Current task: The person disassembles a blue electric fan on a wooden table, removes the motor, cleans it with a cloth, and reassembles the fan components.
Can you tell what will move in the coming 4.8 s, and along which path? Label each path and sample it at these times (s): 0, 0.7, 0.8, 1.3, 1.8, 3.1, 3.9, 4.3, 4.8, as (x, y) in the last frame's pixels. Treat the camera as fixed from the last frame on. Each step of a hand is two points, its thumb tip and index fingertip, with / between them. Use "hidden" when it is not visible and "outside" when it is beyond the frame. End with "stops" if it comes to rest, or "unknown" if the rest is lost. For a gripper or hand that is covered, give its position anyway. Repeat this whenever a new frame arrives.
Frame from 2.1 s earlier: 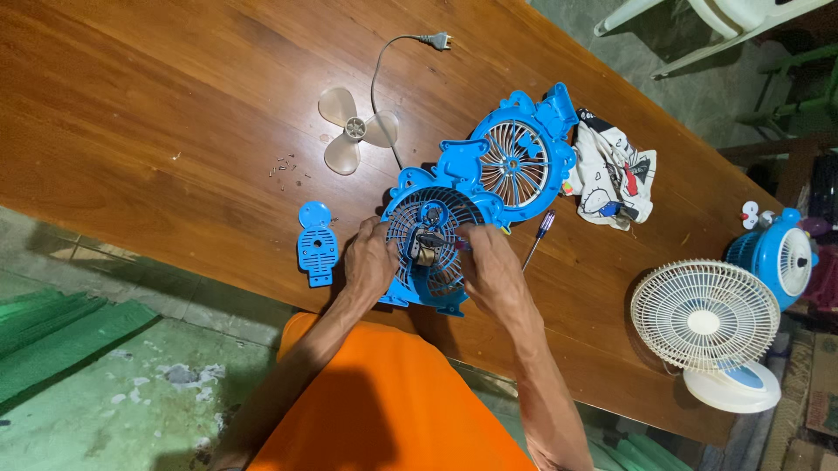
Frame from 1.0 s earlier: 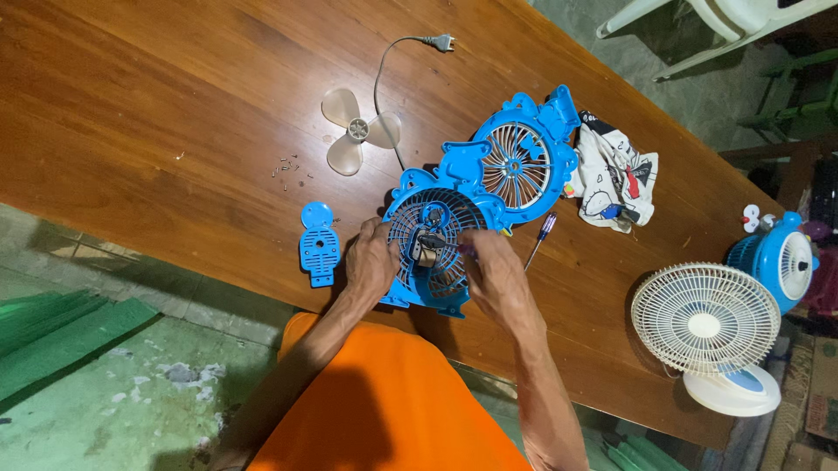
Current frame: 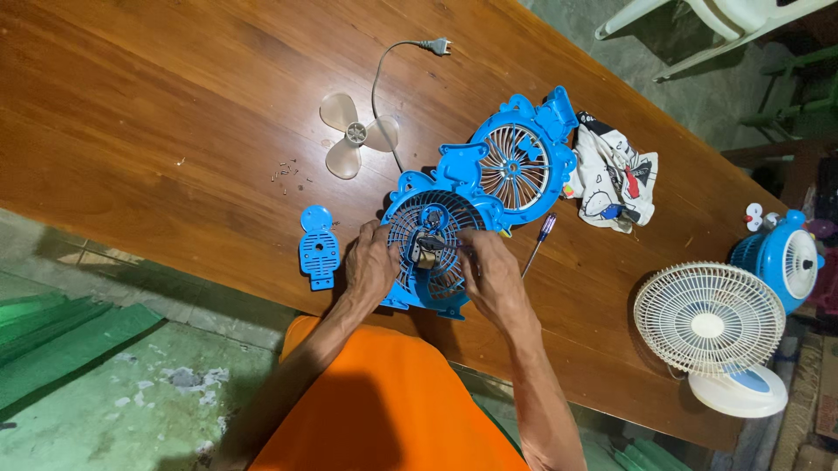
screwdriver with dark purple and red handle: (462, 250) (467, 254) (469, 256) (508, 256) (515, 263) (503, 260) (489, 254) (488, 250) (484, 249)
left hand: (397, 247)/(384, 226) (396, 246)/(388, 227) (396, 244)/(390, 226) (417, 245)/(415, 238) (414, 239)/(414, 237) (413, 243)/(414, 234) stops
right hand: (457, 251)/(459, 233) (461, 255)/(462, 240) (465, 262)/(464, 241) (510, 257)/(515, 243) (516, 263)/(523, 253) (506, 260)/(513, 250) (476, 253)/(495, 234) (481, 255)/(491, 234) (477, 252)/(485, 238)

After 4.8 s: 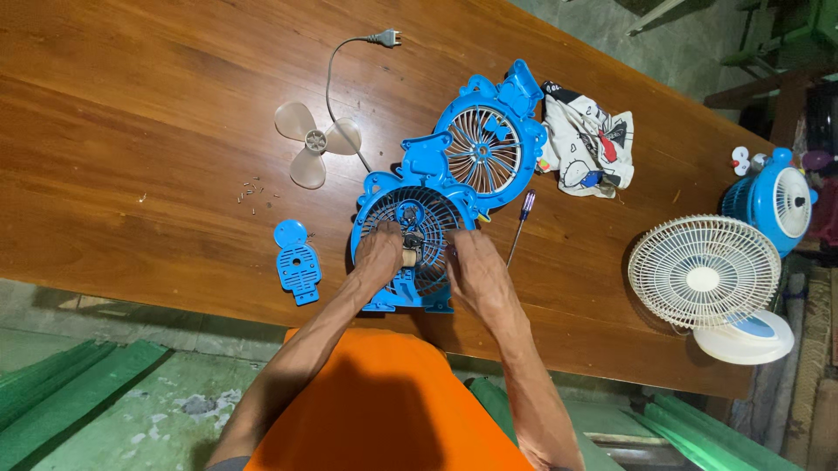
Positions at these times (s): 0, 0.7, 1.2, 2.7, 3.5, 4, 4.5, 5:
blue fan rear housing with grille: (414, 243) (415, 243) (415, 242) (404, 249) (397, 253) (394, 248) (394, 248) (400, 245)
long thin metal screw: hidden hidden hidden hidden hidden (343, 256) (326, 259) (322, 263)
left hand: (393, 245)/(391, 235) (397, 246)/(391, 233) (403, 245)/(391, 233) (358, 244)/(363, 246) (340, 252)/(344, 257) (341, 261)/(342, 260) (327, 274)/(334, 269) (394, 259)/(385, 234)
right hand: (444, 249)/(450, 233) (450, 248)/(457, 239) (454, 253)/(458, 229) (452, 251)/(460, 224) (448, 245)/(469, 220) (449, 247)/(461, 222) (445, 241)/(464, 225) (445, 247)/(451, 227)

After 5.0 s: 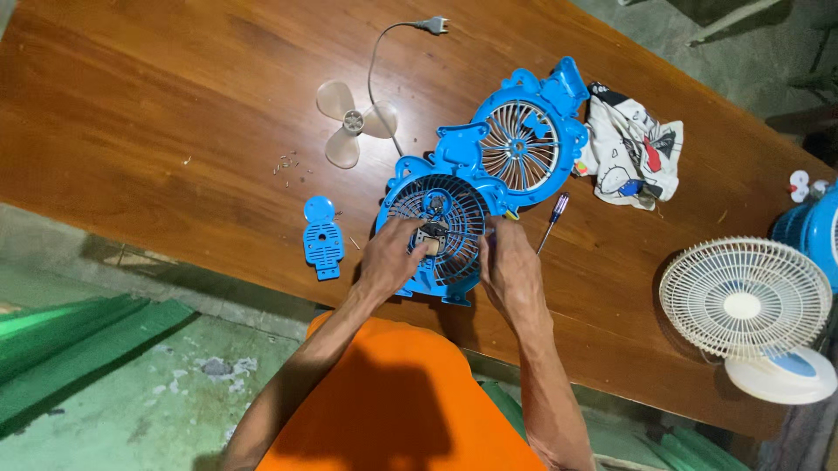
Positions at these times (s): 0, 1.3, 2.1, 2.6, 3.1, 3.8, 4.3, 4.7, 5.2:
screwdriver with dark purple and red handle: (486, 233) (489, 244) (495, 243) (498, 241) (517, 245) (541, 251) (541, 257) (534, 267) (504, 281)
metal motor rotor with shaft and black bracket: (432, 230) (441, 233) (439, 234) (438, 233) (438, 232) (435, 225) (404, 217) (381, 237) (383, 261)
left hand: (427, 246)/(421, 220) (433, 237)/(435, 225) (431, 238)/(431, 228) (431, 237)/(430, 227) (433, 236)/(432, 225) (432, 233)/(432, 218) (407, 222)/(402, 208) (380, 246)/(372, 233) (382, 272)/(377, 259)
right hand: (481, 237)/(489, 217) (486, 259)/(487, 228) (491, 250)/(500, 227) (496, 256)/(503, 227) (520, 248)/(537, 227) (549, 252)/(568, 240) (560, 253)/(561, 253) (553, 278)/(539, 273) (521, 288)/(512, 285)

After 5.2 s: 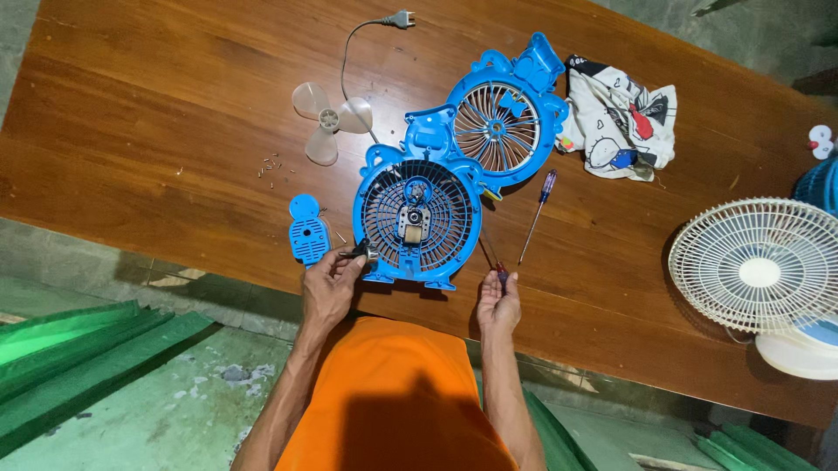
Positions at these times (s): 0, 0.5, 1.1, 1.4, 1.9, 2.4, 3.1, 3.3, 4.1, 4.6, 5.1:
screwdriver with dark purple and red handle: (498, 267) (486, 267) (469, 273) (458, 277) stops
metal motor rotor with shaft and black bracket: (363, 253) (377, 265) (376, 273) (361, 271) (334, 262) (331, 263) (331, 271) (336, 271) (328, 271) (327, 274) (321, 259)
left hand: (360, 262)/(356, 250) (368, 271)/(369, 265) (362, 277)/(369, 271) (345, 275)/(352, 267) (317, 267)/(326, 271) (311, 266)/(324, 266) (315, 275)/(327, 270) (320, 274)/(330, 268) (320, 269)/(322, 266) (321, 270)/(326, 272) (312, 248)/(324, 248)
right hand: (516, 273)/(508, 271) (482, 270)/(491, 270) (454, 265)/(451, 259) (382, 259)/(379, 254) (352, 258)/(347, 259) (341, 268)/(342, 256) (344, 265)/(344, 263) (349, 267)/(349, 261) (335, 255)/(335, 254) (333, 254)/(335, 258) (330, 239)/(334, 245)

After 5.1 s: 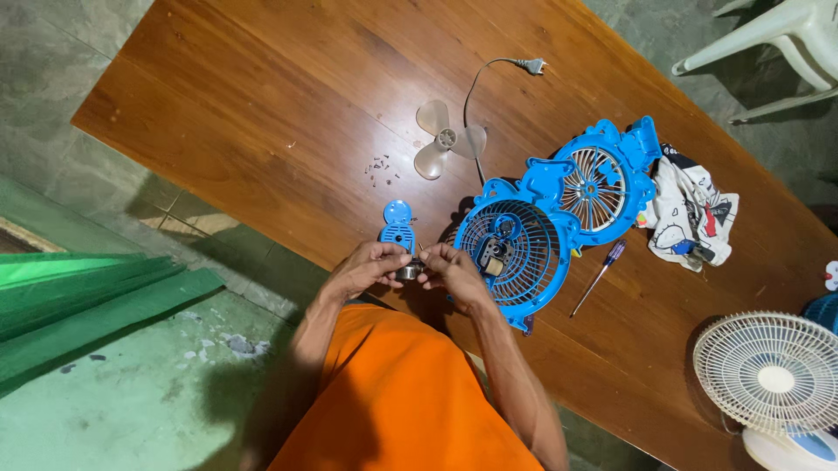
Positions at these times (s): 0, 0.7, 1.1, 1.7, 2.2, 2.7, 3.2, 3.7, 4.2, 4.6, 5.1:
left hand: (409, 257)/(412, 260) (401, 259)/(400, 266) (397, 253)/(400, 265) (397, 244)/(402, 256) (400, 244)/(403, 256) stops
right hand: (425, 253)/(423, 259) (410, 267)/(404, 270) (414, 265)/(406, 265) (419, 258)/(411, 259) (420, 256)/(413, 260) (416, 256)/(412, 261) (418, 258)/(410, 258) (415, 257)/(410, 263) (417, 255)/(413, 260) stops

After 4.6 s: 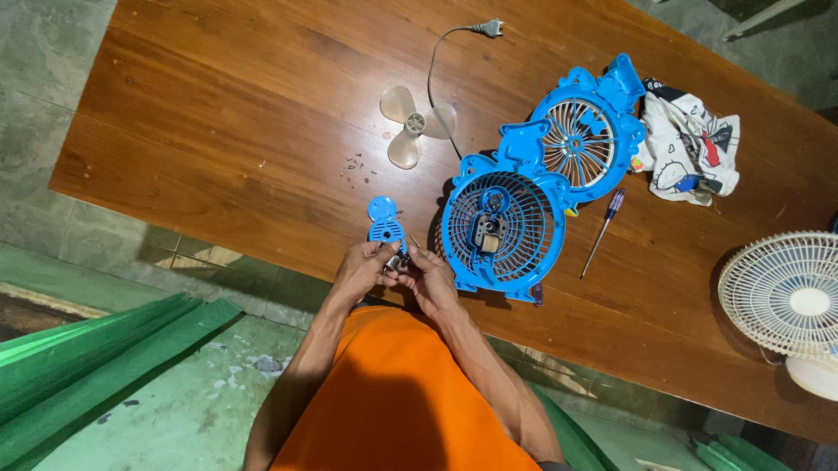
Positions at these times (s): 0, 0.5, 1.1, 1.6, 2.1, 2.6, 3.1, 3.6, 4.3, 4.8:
left hand: (395, 244)/(399, 254) (393, 243)/(397, 253) (391, 243)/(395, 255) (378, 241)/(383, 251) (378, 245)/(384, 256) (379, 245)/(386, 254) (379, 246)/(384, 253) (377, 246)/(383, 253) (378, 245)/(388, 252) (384, 239)/(401, 248)
right hand: (414, 246)/(407, 252) (415, 248)/(408, 250) (419, 246)/(410, 244) (422, 247)/(426, 243) (417, 241)/(419, 244) (422, 246)/(416, 248) (416, 252)/(414, 249) (414, 251)/(414, 254) (410, 261)/(420, 245) (404, 280)/(422, 244)

